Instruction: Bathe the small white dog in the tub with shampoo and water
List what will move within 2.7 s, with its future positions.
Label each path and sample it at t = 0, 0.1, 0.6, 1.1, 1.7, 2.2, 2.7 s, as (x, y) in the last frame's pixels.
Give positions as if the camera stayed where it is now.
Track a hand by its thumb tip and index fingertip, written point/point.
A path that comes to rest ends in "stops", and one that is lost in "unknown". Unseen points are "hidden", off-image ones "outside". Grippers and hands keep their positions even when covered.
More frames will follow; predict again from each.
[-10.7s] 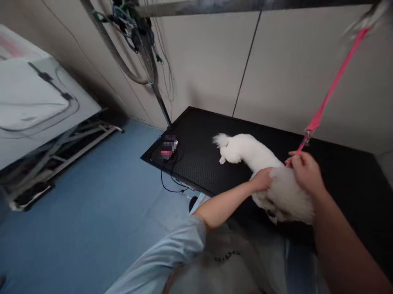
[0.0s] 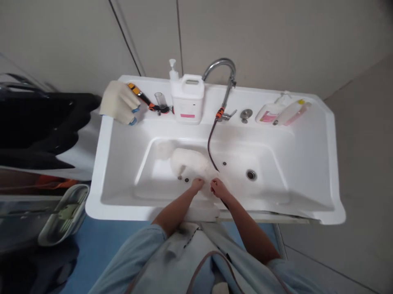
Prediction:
small white dog: (194, 163) (194, 163) (199, 167) (200, 169) (198, 163) (201, 164) (204, 167)
right hand: (210, 183)/(211, 184) (209, 184)/(210, 186) (213, 181)/(217, 183) (215, 172)/(219, 175) (207, 169)/(209, 171) unknown

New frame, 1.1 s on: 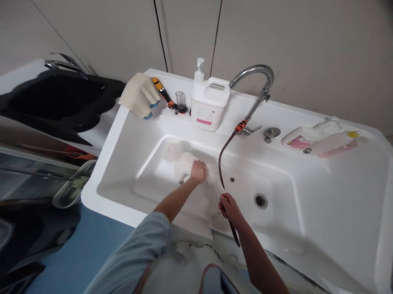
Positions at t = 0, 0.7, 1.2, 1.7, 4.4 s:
small white dog: (203, 181) (202, 175) (205, 177) (208, 180) (210, 186)
dark sprayer hose with orange connector: (222, 184) (221, 177) (221, 175) (220, 173) (214, 177)
left hand: (206, 171)/(206, 168) (189, 163)/(193, 160) (193, 159)/(197, 160) (226, 195)/(227, 192) (191, 173)/(193, 170)
right hand: (218, 196)/(221, 199) (209, 188)/(212, 191) unknown

